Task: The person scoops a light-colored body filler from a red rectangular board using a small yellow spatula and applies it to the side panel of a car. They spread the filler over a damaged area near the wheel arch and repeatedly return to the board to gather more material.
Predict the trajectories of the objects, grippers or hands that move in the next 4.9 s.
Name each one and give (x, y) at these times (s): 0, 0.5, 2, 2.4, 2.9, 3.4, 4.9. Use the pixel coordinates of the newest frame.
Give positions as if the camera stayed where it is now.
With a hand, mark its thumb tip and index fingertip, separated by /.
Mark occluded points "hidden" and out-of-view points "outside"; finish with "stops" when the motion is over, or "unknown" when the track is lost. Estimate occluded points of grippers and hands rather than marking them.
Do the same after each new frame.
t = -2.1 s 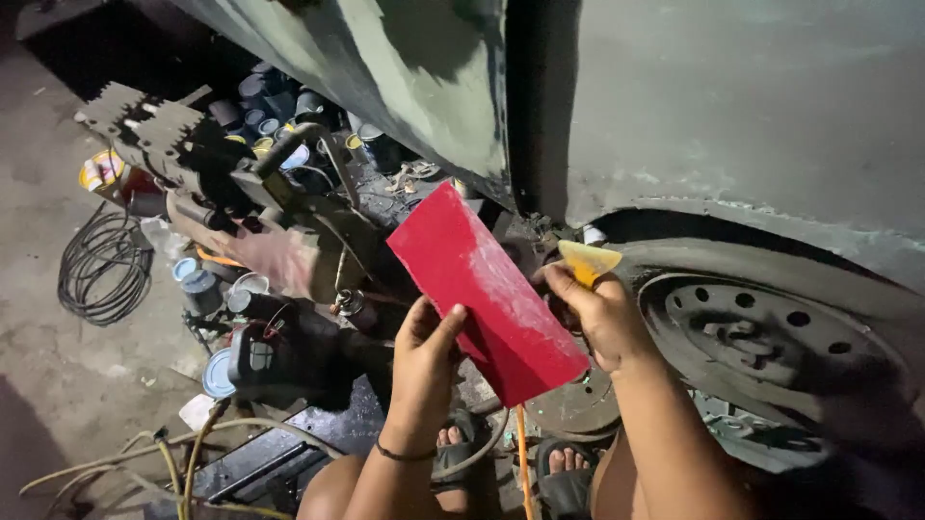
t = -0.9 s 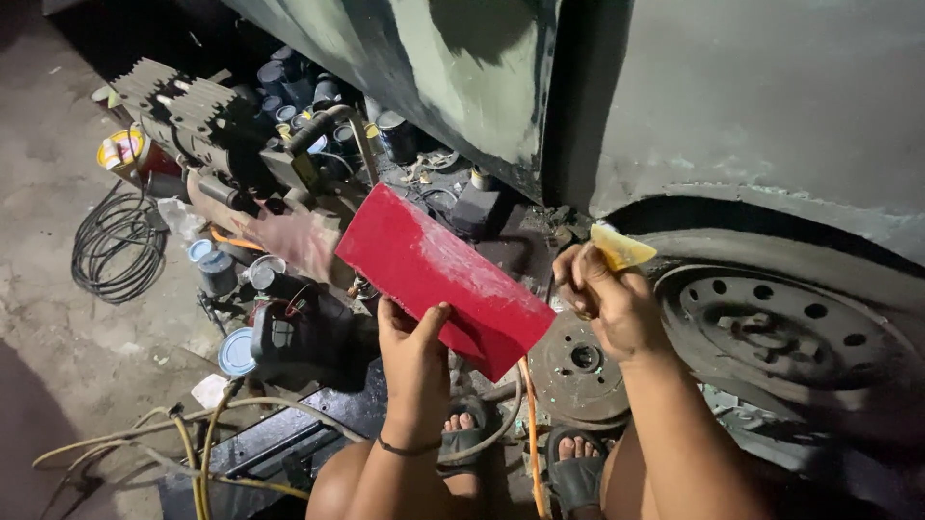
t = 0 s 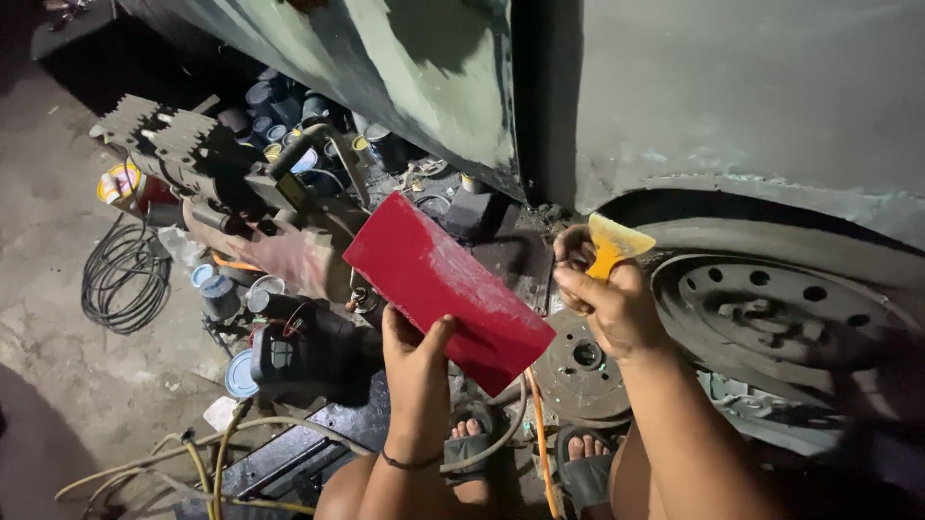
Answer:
red rectangular board: (448, 293) (450, 292) (521, 332) (521, 331) (518, 329) (472, 286) (499, 306)
small yellow spatula: (613, 246) (609, 243) (612, 236) (612, 237) (609, 238) (574, 259) (613, 238)
left hand: (445, 314)/(422, 291) (446, 314)/(420, 289) (491, 331)/(497, 313) (492, 329)/(498, 313) (488, 327)/(493, 306) (449, 306)/(441, 293) (472, 310)/(472, 286)
right hand: (558, 273)/(560, 255) (561, 250)/(552, 246) (579, 235)/(587, 264) (567, 242)/(568, 245) (581, 239)/(574, 263) (545, 268)/(527, 252) (595, 254)/(593, 257)

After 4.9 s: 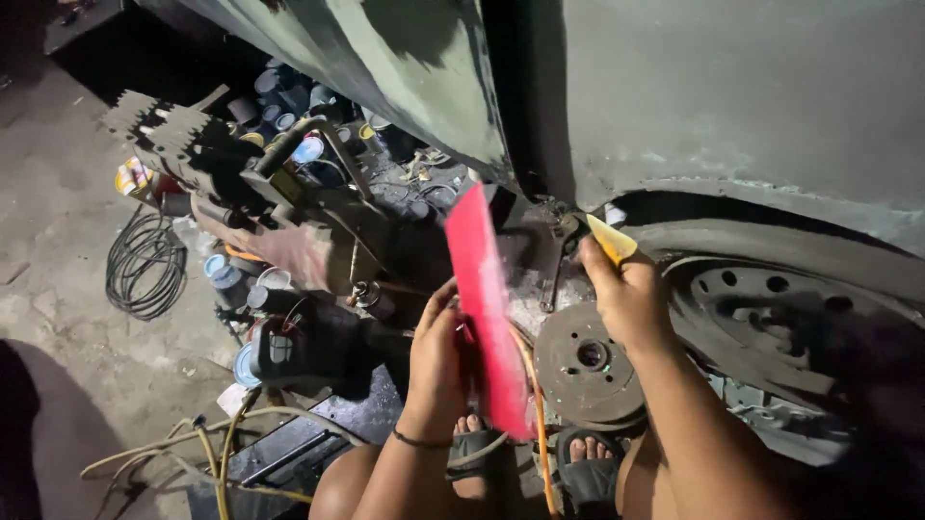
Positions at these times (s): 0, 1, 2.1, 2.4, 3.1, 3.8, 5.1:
red rectangular board: (488, 311) (450, 323) (451, 340) (445, 351) (434, 355) (473, 269) (468, 239)
small yellow spatula: (611, 241) (574, 247) (570, 242) (560, 243) (561, 247) (634, 229) (634, 228)
left hand: (460, 315)/(462, 289) (450, 340)/(460, 347) (442, 365)/(456, 373) (440, 365)/(455, 372) (467, 314)/(490, 319) (436, 302)/(469, 302) (334, 312)/(365, 305)
right hand: (591, 259)/(590, 262) (553, 276)/(548, 261) (529, 252)/(524, 244) (522, 261)/(520, 258) (518, 262)/(519, 252) (582, 234)/(587, 251) (580, 243)/(587, 236)

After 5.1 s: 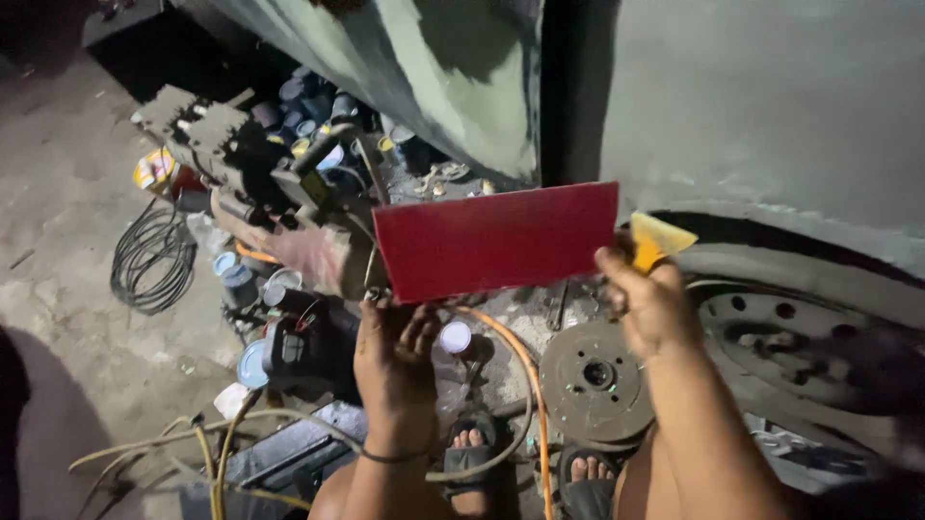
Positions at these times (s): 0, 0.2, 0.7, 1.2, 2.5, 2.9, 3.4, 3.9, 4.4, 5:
red rectangular board: (497, 243) (461, 225) (490, 261) (614, 314) (593, 293) (590, 296) (590, 300) (587, 294) stops
small yellow spatula: (655, 241) (598, 264) (643, 295) outside hidden hidden hidden hidden hidden outside
left hand: (365, 304)/(394, 301) (438, 309)/(412, 261) (492, 293)/(483, 269) (593, 312)/(585, 290) (580, 311)/(567, 289) (577, 313)/(560, 286) stops
right hand: (602, 253)/(608, 247) (550, 284)/(566, 277) (638, 321)/(608, 304) outside unknown

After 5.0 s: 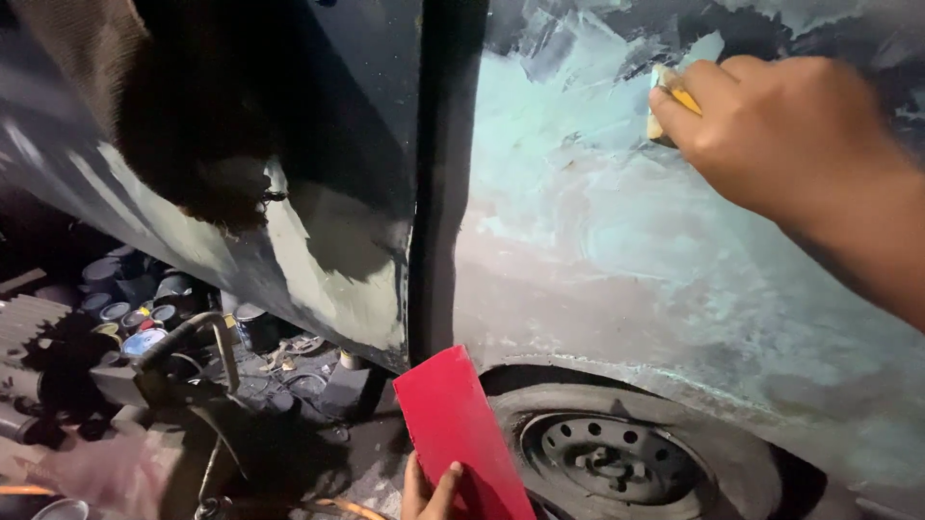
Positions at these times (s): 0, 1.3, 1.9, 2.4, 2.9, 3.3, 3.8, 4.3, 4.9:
small yellow spatula: (669, 101) (646, 93) (638, 91) (634, 89) (633, 89) (629, 86) (624, 84) (616, 84) (605, 82)
right hand: (674, 92)/(703, 119) (663, 98)/(676, 110) (642, 79)/(672, 115) (664, 90)/(656, 119) (626, 84)/(664, 108) (625, 77)/(670, 112) (620, 84)/(650, 97) (619, 78)/(660, 112) (657, 72)/(657, 112)

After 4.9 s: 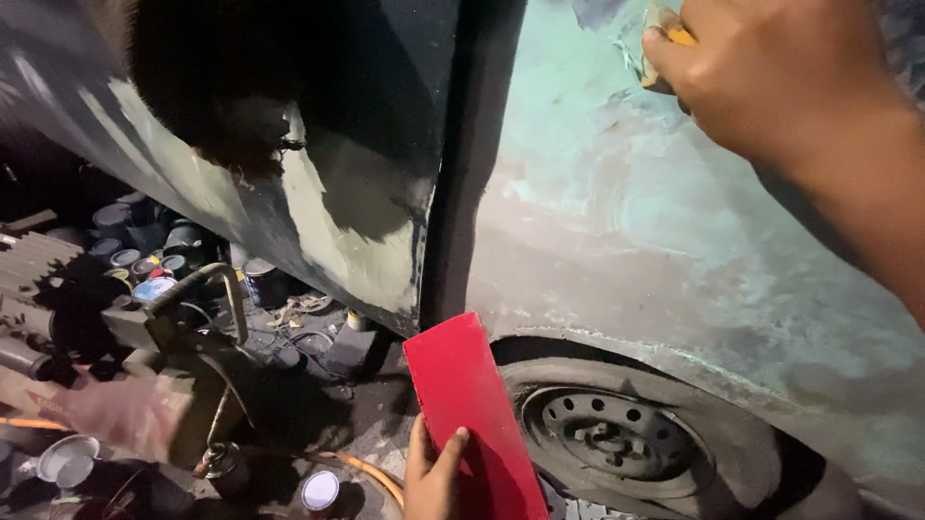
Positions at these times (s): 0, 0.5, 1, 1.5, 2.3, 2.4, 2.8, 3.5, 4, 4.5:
red rectangular board: (474, 419) (551, 297) (572, 249) (572, 246) (548, 261) (518, 273) (459, 394) (343, 437) (340, 436) (346, 429)
small yellow spatula: (666, 40) (664, 44) (657, 39) (654, 42) (515, 99) (505, 143) (501, 326) (428, 373) (413, 377) (410, 375)
left hand: (460, 431)/(447, 405) (544, 297)/(511, 261) (571, 254)/(542, 230) (577, 245)/(528, 225) (547, 264)/(518, 246) (513, 280)/(488, 264) (445, 398)/(424, 376) (338, 448)/(315, 426) (340, 447)/(315, 426) (349, 442)/(321, 417)
right hand: (726, 32)/(722, 77) (679, 48)/(674, 54) (688, 38)/(696, 71) (723, 42)/(735, 60) (531, 113)/(517, 101) (520, 162)/(503, 131) (493, 347)/(489, 304) (418, 392)/(417, 331) (428, 392)/(406, 350) (427, 390)/(404, 355)

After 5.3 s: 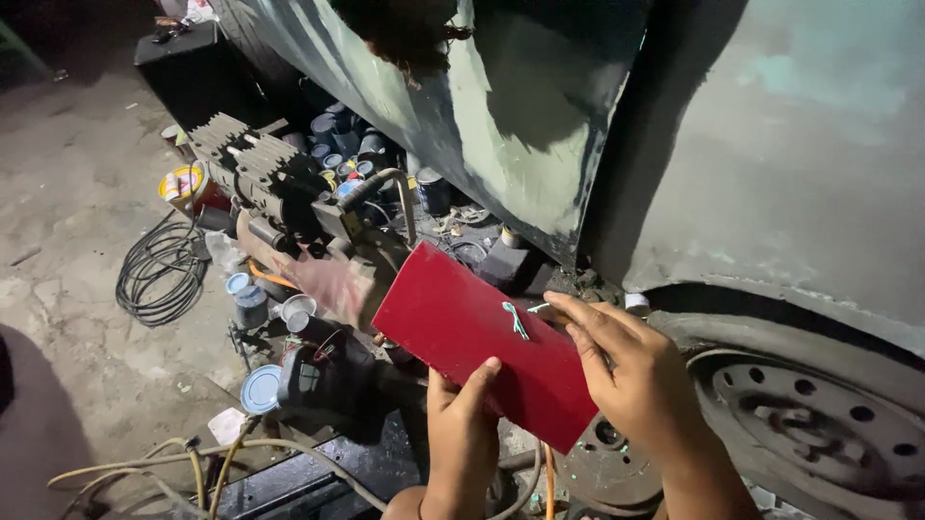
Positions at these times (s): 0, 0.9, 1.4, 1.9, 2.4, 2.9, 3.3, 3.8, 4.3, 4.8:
red rectangular board: (487, 345) (481, 342) (469, 343) (461, 342) (472, 351) (489, 355) (496, 354) (500, 344) (490, 344) (475, 353)
small yellow spatula: (554, 313) (539, 316) (530, 320) (557, 321) (566, 305) (562, 323) (594, 317) (626, 323) (600, 338) (603, 334)
left hand: (491, 359)/(468, 329) (487, 360)/(464, 330) (478, 366)/(455, 335) (467, 373)/(449, 336) (468, 383)/(453, 345) (485, 381)/(464, 347) (496, 380)/(478, 345) (500, 369)/(481, 339) (493, 367)/(468, 330) (474, 378)/(458, 348)
right hand: (578, 331)/(552, 296) (564, 333)/(533, 300) (565, 336)/(526, 310) (589, 341)/(540, 315) (584, 323)/(572, 295) (580, 336)/(560, 316) (545, 347)/(557, 302) (572, 331)/(570, 314) (562, 353)/(561, 330) (556, 334)/(549, 328)

